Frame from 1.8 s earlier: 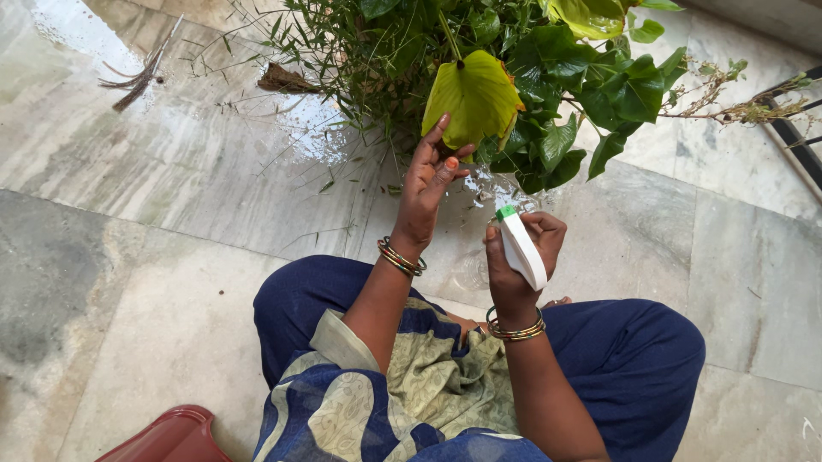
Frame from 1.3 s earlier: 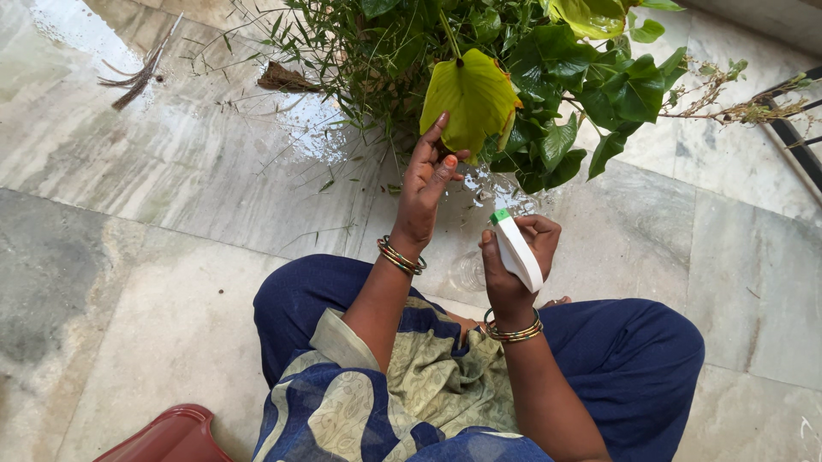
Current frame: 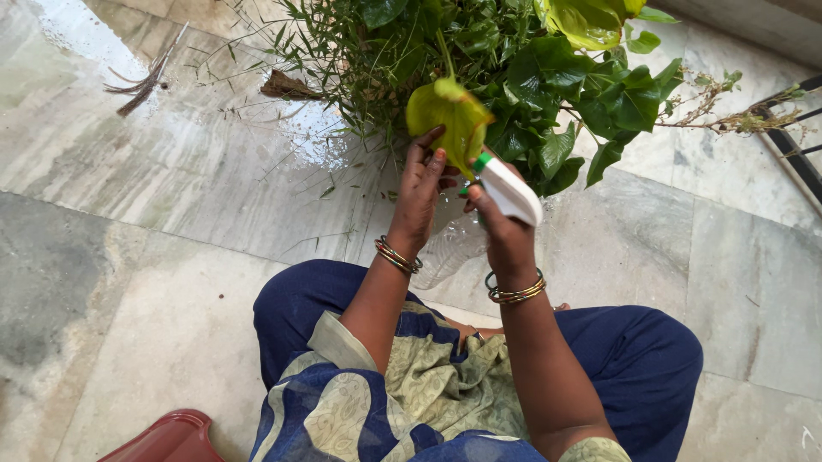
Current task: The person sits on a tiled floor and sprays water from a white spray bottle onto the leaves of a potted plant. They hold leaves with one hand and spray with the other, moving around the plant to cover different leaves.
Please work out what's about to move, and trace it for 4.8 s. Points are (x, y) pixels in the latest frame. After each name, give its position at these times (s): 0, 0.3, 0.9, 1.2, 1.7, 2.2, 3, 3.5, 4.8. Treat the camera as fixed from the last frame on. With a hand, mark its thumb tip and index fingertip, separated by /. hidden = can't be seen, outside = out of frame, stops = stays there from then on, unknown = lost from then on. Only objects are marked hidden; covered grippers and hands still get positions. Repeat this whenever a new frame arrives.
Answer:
spray bottle with white and green head: (495, 205) (472, 208) (467, 212) (510, 208) (527, 165) (501, 195) (448, 236) (511, 251) (517, 254)
large yellow-green leaf: (450, 118) (452, 107) (510, 33) (510, 33) (518, 18) (484, 52) (425, 135) stops
left hand: (440, 152)/(443, 127) (437, 154)/(458, 137) (437, 149)/(460, 131) (433, 145)/(445, 126) (429, 146)/(441, 127) (432, 158)/(418, 122) (435, 149)/(428, 118) (420, 146)/(417, 130) (425, 150)/(420, 134)
right hand: (472, 193)/(484, 155) (443, 200)/(453, 176) (441, 205)/(451, 179) (494, 191)/(512, 152) (506, 143)/(545, 64) (465, 187)/(474, 148) (432, 239)/(433, 196) (484, 241)/(496, 206) (498, 230)/(527, 219)

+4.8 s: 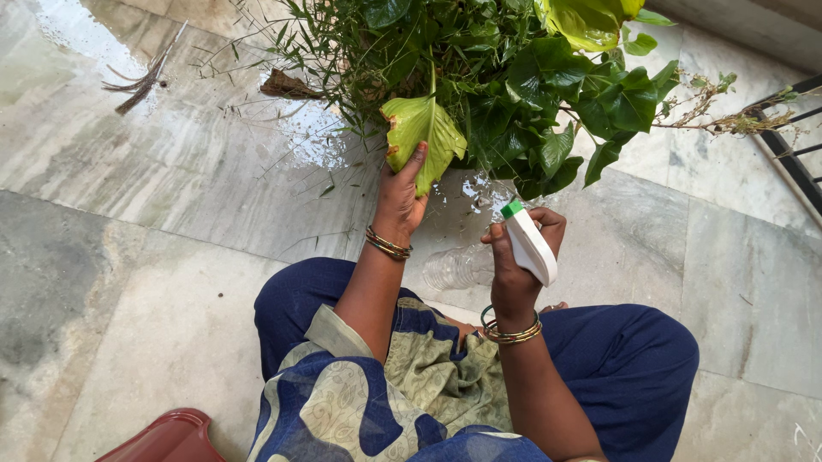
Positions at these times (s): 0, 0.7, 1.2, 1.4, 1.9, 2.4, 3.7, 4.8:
spray bottle with white and green head: (514, 250) (491, 256) (485, 260) (489, 259) (500, 253) (506, 254) (506, 252) (494, 250)
left hand: (422, 149)/(417, 132) (423, 150)/(417, 131) (418, 148)/(411, 132) (417, 149)/(410, 133) (409, 148)/(407, 135) (405, 144)/(409, 131) (401, 144)/(413, 131) (398, 144)/(412, 128)
right hand: (494, 226)/(523, 216) (464, 241)/(495, 223) (456, 244)/(489, 228) (465, 239)/(495, 227) (479, 235)/(506, 223) (486, 234)/(512, 222) (487, 230)/(512, 225) (471, 229)/(499, 222)

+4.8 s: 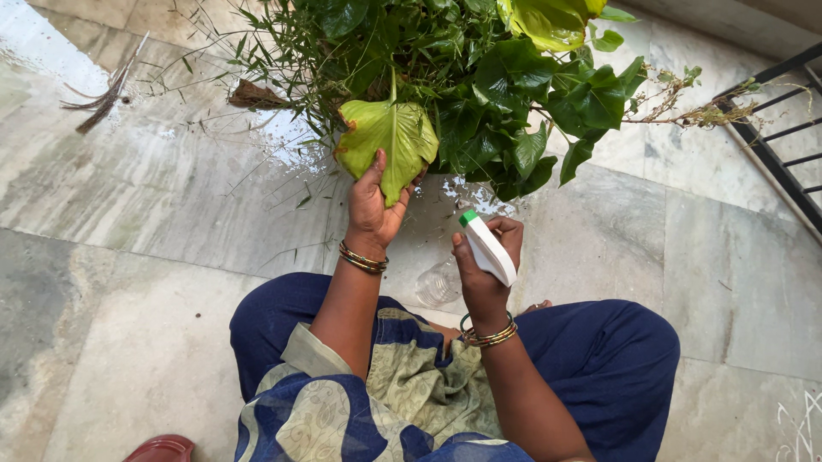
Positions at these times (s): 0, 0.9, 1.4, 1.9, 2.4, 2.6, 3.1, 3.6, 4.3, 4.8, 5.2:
spray bottle with white and green head: (479, 257) (459, 263) (457, 262) (461, 262) (464, 264) (466, 264) (534, 274) (594, 280) (554, 261) stops
large yellow-green leaf: (387, 144) (385, 141) (385, 140) (387, 140) (391, 142) (393, 142) (466, 26) stops
small pointed green leaf: (529, 151) (529, 151) (529, 151) (529, 151) (529, 151) (529, 151) (529, 151) (529, 151) (529, 151) (524, 160) (505, 171)
left hand: (377, 153)/(392, 135) (382, 150)/(400, 136) (379, 150)/(400, 135) (379, 150)/(400, 134) (380, 152)/(400, 133) (382, 152)/(400, 133) (382, 161)/(402, 133) (471, 204)/(483, 189) (527, 218)/(527, 178) (507, 215)/(514, 188) (491, 221)/(494, 199)
right hand: (456, 237)/(483, 228) (430, 246)/(457, 236) (430, 247)/(456, 233) (434, 248)/(460, 231) (439, 249)/(463, 235) (440, 251)/(465, 235) (516, 251)/(535, 241) (579, 253)/(595, 250) (534, 248)/(542, 237) (534, 247)/(545, 240) (538, 246)/(549, 241)

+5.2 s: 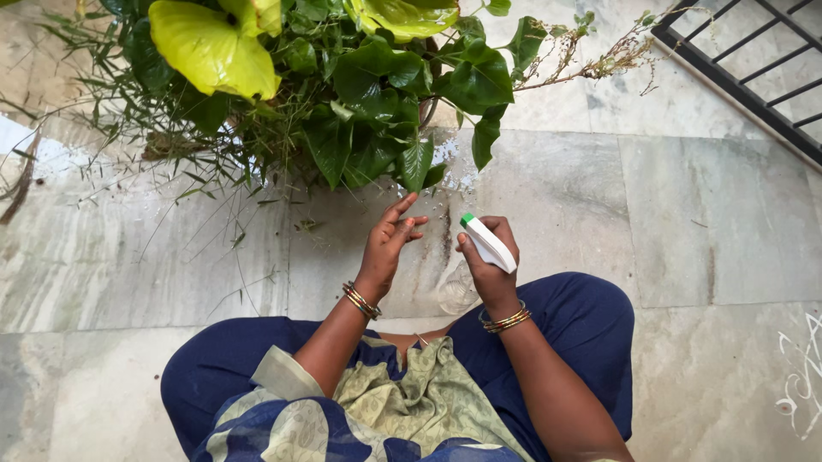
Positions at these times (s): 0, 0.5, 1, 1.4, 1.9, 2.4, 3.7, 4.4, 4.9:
spray bottle with white and green head: (483, 252) (485, 252) (486, 248) (484, 246) (481, 248) (472, 253) (463, 262) (468, 264) (470, 263)
dark green heart-shaped leaf: (369, 158) (369, 158) (369, 158) (369, 158) (369, 158) (368, 153) (375, 151) (392, 159) (392, 159)
small pointed green leaf: (415, 164) (420, 161) (418, 160) (419, 160) (434, 141) stops
left hand: (411, 220)/(414, 195) (423, 226)/(424, 194) (423, 224)/(424, 193) (423, 225)/(424, 192) (398, 213)/(396, 182) (353, 187)/(328, 158) (366, 188)/(365, 169) (398, 210)/(399, 189) (399, 210)/(401, 187)
right hand: (460, 237)/(472, 229) (466, 236)/(482, 228) (468, 228)/(487, 220) (464, 228)/(483, 219) (459, 232)/(478, 222) (449, 240)/(468, 226) (439, 250)/(456, 235) (444, 251)/(463, 241) (445, 250)/(467, 239)

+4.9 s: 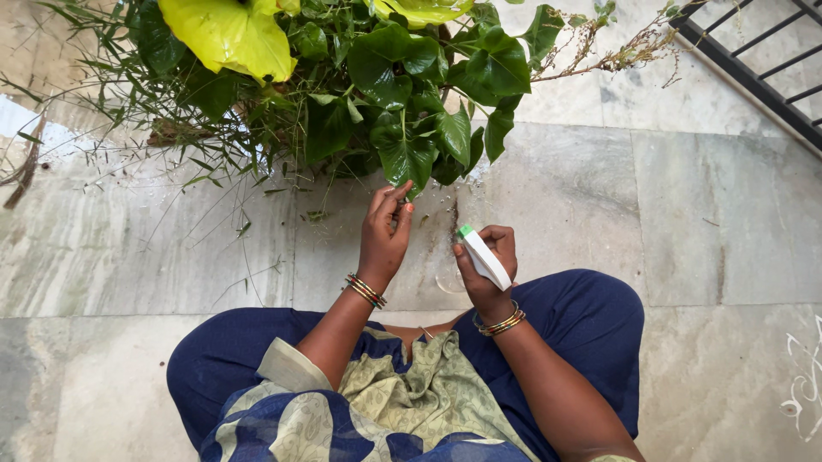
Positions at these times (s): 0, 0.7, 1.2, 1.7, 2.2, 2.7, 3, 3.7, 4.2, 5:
dark green heart-shaped leaf: (405, 153) (404, 152) (401, 152) (401, 169) (410, 168) (395, 170) (394, 171) (393, 170) (395, 170) (398, 160)
left hand: (411, 205)/(412, 182) (411, 206)/(411, 184) (410, 207)/(410, 185) (402, 205)/(393, 189) (391, 199)/(396, 185) (389, 191)/(392, 183) (388, 189)/(390, 182) (388, 190)/(390, 182) (388, 190)/(390, 182) (396, 198)/(391, 182)
right hand: (455, 247)/(478, 237) (454, 246)/(475, 237) (451, 246)/(471, 234) (449, 250)/(470, 236) (447, 251)/(465, 236) stops

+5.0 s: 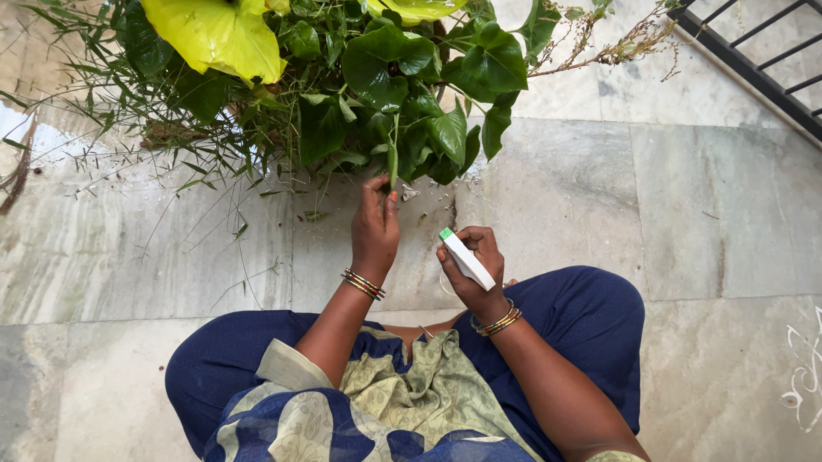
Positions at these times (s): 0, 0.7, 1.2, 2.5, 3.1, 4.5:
spray bottle with white and green head: (465, 262) (474, 261) (476, 260) (461, 262) (418, 275) (470, 294)
dark green heart-shaped leaf: (393, 159) (407, 156) (410, 157) (391, 155) stops
left hand: (392, 197)/(386, 181) (422, 214)/(427, 185) (421, 212)/(420, 185) (332, 179)/(321, 153) (324, 170)/(326, 152) (377, 208)/(375, 185)
right hand: (440, 251)/(457, 236) (449, 248)/(468, 237) (453, 244)/(474, 233) (438, 248)/(449, 237) (393, 258)/(411, 243) (451, 272)/(470, 261)

